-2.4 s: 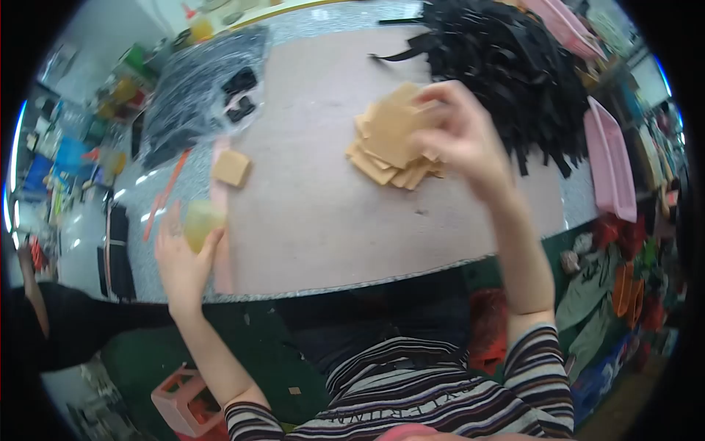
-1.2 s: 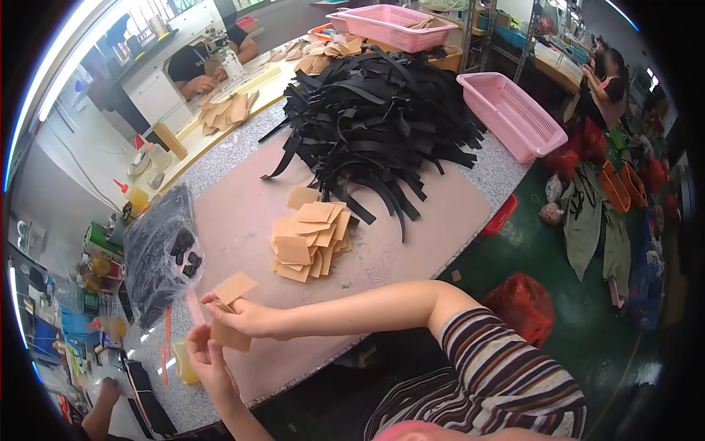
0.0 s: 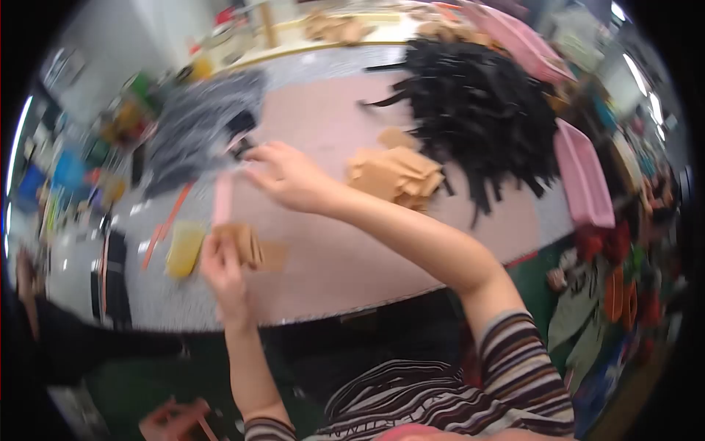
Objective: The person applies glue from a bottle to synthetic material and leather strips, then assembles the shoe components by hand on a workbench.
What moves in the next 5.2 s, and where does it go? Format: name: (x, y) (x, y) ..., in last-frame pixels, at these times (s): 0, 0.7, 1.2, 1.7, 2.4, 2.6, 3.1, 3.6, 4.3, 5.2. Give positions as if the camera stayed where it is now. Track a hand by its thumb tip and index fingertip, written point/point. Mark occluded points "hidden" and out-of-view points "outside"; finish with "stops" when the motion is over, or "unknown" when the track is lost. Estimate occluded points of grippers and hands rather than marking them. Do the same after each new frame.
tan square piece: hidden (170, 251) (253, 216) stops
tan square piece: hidden hidden hidden (263, 225) (336, 214) (333, 275) (321, 333) (300, 242) (293, 227) (293, 227)
tan square piece: hidden hidden hidden hidden hidden hidden hidden hidden (276, 314) (284, 271)
tan square piece: hidden (357, 250) (326, 267) (305, 271) (367, 271) (385, 255) (375, 322) (351, 279) (349, 320) (334, 258)
left hand: (225, 233)/(236, 235) (168, 252)/(170, 250) (302, 252)/(288, 225) (245, 226)/(250, 225) (322, 215)/(316, 216) (341, 278)/(339, 259) (296, 317)/(296, 308) (296, 242)/(285, 228) (254, 317)/(262, 315) (287, 288)/(279, 278)
right hand: (242, 179)/(244, 156) (339, 245)/(356, 259) (312, 249)/(328, 262) (309, 262)/(330, 275) (374, 257)/(382, 273) (383, 242)/(385, 247) (378, 300)/(389, 306) (349, 266)/(359, 273) (344, 304)/(357, 329) (338, 257)/(329, 238)

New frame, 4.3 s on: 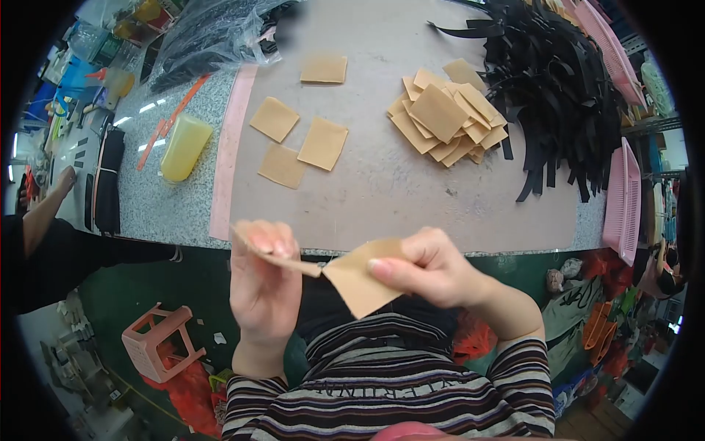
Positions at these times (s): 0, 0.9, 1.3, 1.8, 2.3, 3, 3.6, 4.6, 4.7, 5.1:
yellow glue bottle: (186, 148) (186, 148) (186, 148) (186, 148) (186, 148) (239, 174) (369, 212) (181, 202) (185, 214) (180, 223)
tan square piece: (278, 254) (299, 191) stops
tan square piece: (368, 277) (363, 189) (352, 207) (337, 219) (370, 227) (363, 203) hidden (355, 204) (360, 218) (461, 94)
left hand: (247, 256)/(258, 254) (297, 213)/(290, 200) (330, 216)/(326, 196) (331, 225)/(329, 209) (245, 271)/(240, 270) (258, 198)/(234, 150) (363, 218)/(351, 169) (207, 201)/(137, 177) (209, 216)/(149, 186) (198, 225)/(153, 199)
right hand: (373, 262)/(377, 293) (370, 189)/(365, 164) (362, 208)/(361, 200) (355, 224)/(349, 212) (369, 212)/(367, 199) (389, 257)/(387, 233) (391, 252)/(385, 225) (387, 213)/(381, 194) (390, 209)/(381, 187) (484, 77)/(487, 49)

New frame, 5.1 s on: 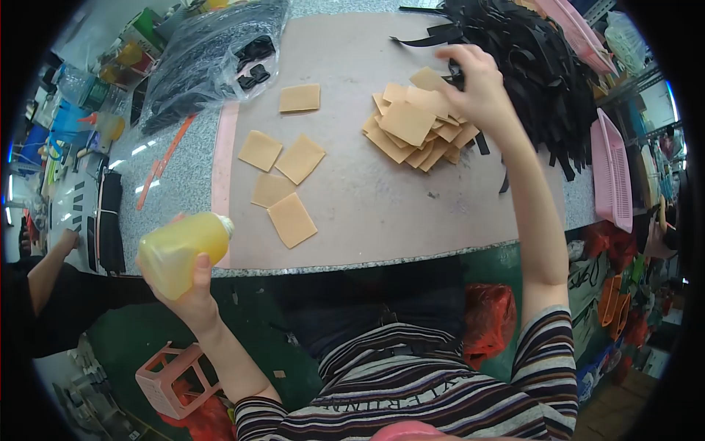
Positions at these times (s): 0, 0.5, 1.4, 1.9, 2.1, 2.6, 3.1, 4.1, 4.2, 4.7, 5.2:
yellow glue bottle: (184, 251) (217, 229) (176, 228) (222, 226) (212, 233) (261, 170) (343, 202) (198, 230) (214, 217) (239, 141) (247, 142)
tan square piece: (300, 98) (300, 98) (300, 98) (295, 100) (301, 158) (325, 125) (437, 96) stops
tan square piece: (300, 159) (344, 204) (342, 208) (434, 82) (434, 82) (434, 82) (434, 82) hidden hidden hidden hidden
left hand: (201, 252)/(157, 232) (238, 233)/(185, 206) (182, 238)/(138, 203) (244, 236)/(182, 200) (224, 247)/(190, 208) (233, 167)/(257, 146) (364, 216)/(333, 175) (201, 236)/(173, 201) (206, 228)/(195, 188) (210, 140)/(232, 122) (219, 137)/(242, 123)
right hand: (446, 81)/(444, 54) (362, 237)/(352, 213) (371, 196)/(365, 178) (301, 112)/(304, 101) (309, 170)/(316, 162) (335, 126)/(335, 122) (406, 253)/(407, 238) (403, 113)/(399, 91) (336, 171)/(330, 151) (332, 174)/(326, 160) (363, 188)/(361, 173)

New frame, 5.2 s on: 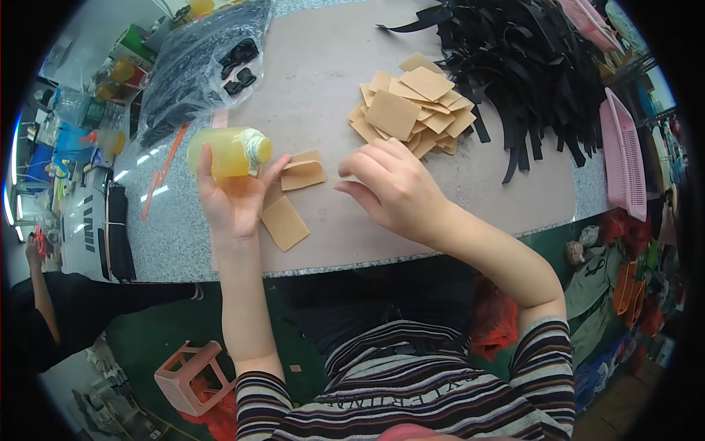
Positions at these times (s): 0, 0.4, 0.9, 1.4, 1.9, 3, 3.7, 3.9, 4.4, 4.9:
yellow glue bottle: (229, 152) (236, 155) (362, 220) (205, 226) (200, 249) (171, 236) (174, 278) (178, 271) (323, 197) (161, 265)
tan square piece: (284, 223) (284, 223) (284, 223) (284, 223) (284, 223) (284, 223) (288, 228) (343, 207) (358, 210) (383, 102)
tan square piece: (302, 174) (312, 188) (407, 213) (387, 222) (442, 79) (442, 79) hidden hidden hidden hidden
tan square piece: (304, 158) (304, 158) (304, 158) (304, 158) (299, 167) (339, 214) (390, 89) stops
left hand: (202, 150)/(227, 132) (210, 150)/(235, 137) (393, 231)/(364, 181) (222, 237)/(169, 188) (208, 259)/(172, 219) (186, 233)/(138, 213) (180, 283)/(145, 256) (183, 275)/(156, 248) (342, 210)/(313, 170) (173, 263)/(134, 243)
right hand: (348, 189)/(342, 174) (350, 197)/(331, 185) (405, 261)/(409, 241) (405, 220)/(399, 199) (325, 186)/(306, 175) (358, 214)/(349, 190) (291, 220)/(277, 200) (361, 205)/(359, 182) (374, 252)/(375, 240) (416, 120)/(414, 82)

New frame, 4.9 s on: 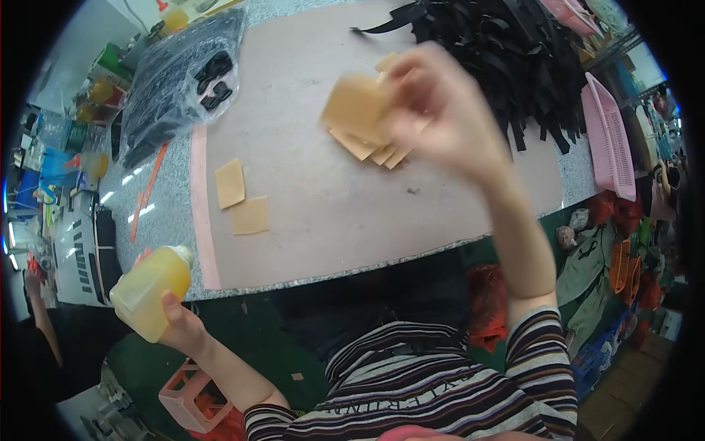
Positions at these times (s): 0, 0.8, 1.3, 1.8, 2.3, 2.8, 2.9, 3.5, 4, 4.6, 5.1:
yellow glue bottle: (152, 289) (181, 274) (217, 247) (149, 291) (161, 296) (159, 282) (175, 267) (187, 248) (211, 245) (204, 232) (192, 220)
tan square piece: (250, 216) (313, 226) (311, 230) (393, 88) (401, 95) (401, 95) (401, 95) (401, 95) hidden hidden hidden
tan square piece: (230, 183) (230, 183) (230, 183) (230, 183) (238, 204) (290, 225) (296, 224) (300, 223) (354, 82) (389, 92) (389, 92)
tan square piece: (358, 108) (400, 77) (400, 77) hidden hidden hidden hidden hidden hidden hidden hidden
left hand: (163, 286)/(124, 269) (194, 272)/(158, 248) (249, 242)/(194, 223) (158, 289)/(123, 276) (169, 296)/(131, 278) (154, 291)/(140, 259) (176, 271)/(154, 243) (212, 238)/(171, 220) (191, 248)/(207, 224) (210, 281)/(183, 258) (206, 229)/(188, 207)
right hand: (392, 124)/(388, 85) (360, 246)/(334, 234) (351, 253)/(347, 240) (417, 85)/(402, 54) (270, 220)/(250, 200) (300, 214)/(295, 207) (320, 214)/(316, 205) (338, 255)/(326, 238) (362, 114)/(353, 75) (395, 165)/(371, 146) (348, 232)/(365, 228)

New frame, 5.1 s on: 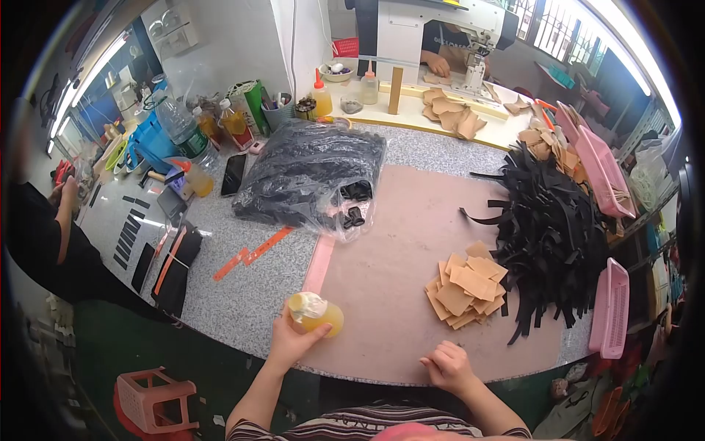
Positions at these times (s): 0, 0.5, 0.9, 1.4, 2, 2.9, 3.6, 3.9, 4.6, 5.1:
yellow glue bottle: (316, 314) (298, 268) (325, 125) hidden hidden hidden hidden hidden hidden hidden
tan square piece: (478, 250) (478, 250) (478, 250) (478, 250) (478, 250) (478, 250) (477, 252) (489, 266) hidden hidden
left hand: (328, 327)/(311, 300) (305, 277)/(287, 248) (330, 125)/(318, 112) (332, 103)/(317, 81) (319, 96)/(302, 87) (356, 292)/(364, 268) (476, 249)/(481, 244) (475, 267)/(483, 260) (452, 327)/(485, 287) (452, 325)/(473, 301)
right hand: (420, 361)/(432, 362) (403, 359)/(425, 359) (429, 337)/(428, 350) (459, 312)/(430, 338) (450, 318)/(430, 339) (484, 341)/(483, 346) (512, 332)/(500, 318) (516, 324)/(503, 311) (499, 301)/(490, 287) (472, 312)/(484, 283)

